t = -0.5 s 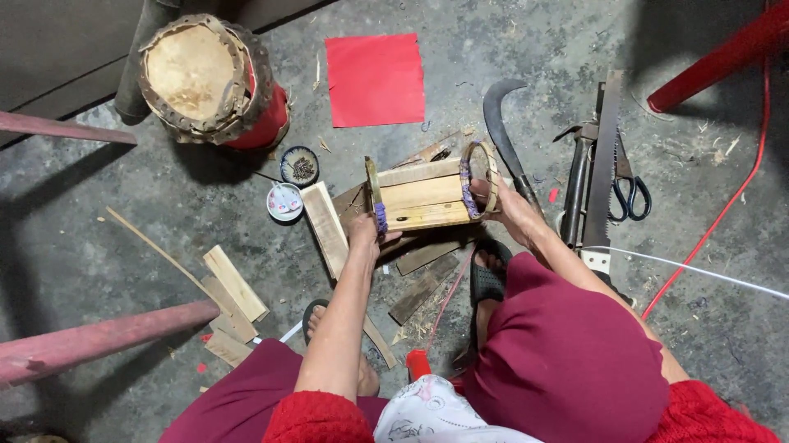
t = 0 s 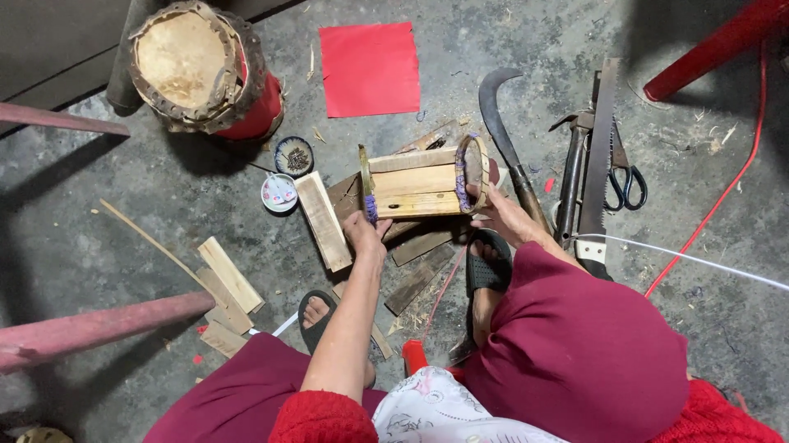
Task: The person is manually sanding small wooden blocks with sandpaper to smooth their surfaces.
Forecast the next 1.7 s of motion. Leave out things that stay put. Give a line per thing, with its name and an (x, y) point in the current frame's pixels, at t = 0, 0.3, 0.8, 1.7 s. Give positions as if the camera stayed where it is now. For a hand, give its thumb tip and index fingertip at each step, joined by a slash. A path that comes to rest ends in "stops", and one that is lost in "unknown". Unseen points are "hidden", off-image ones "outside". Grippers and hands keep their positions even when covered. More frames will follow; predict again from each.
left hand: (360, 216)/(363, 214) (373, 239)/(379, 238) (396, 277)/(392, 285) (267, 291)/(243, 281)
right hand: (488, 182)/(464, 186) (492, 183)/(473, 190) (475, 230)/(473, 234) (474, 240)/(469, 239)

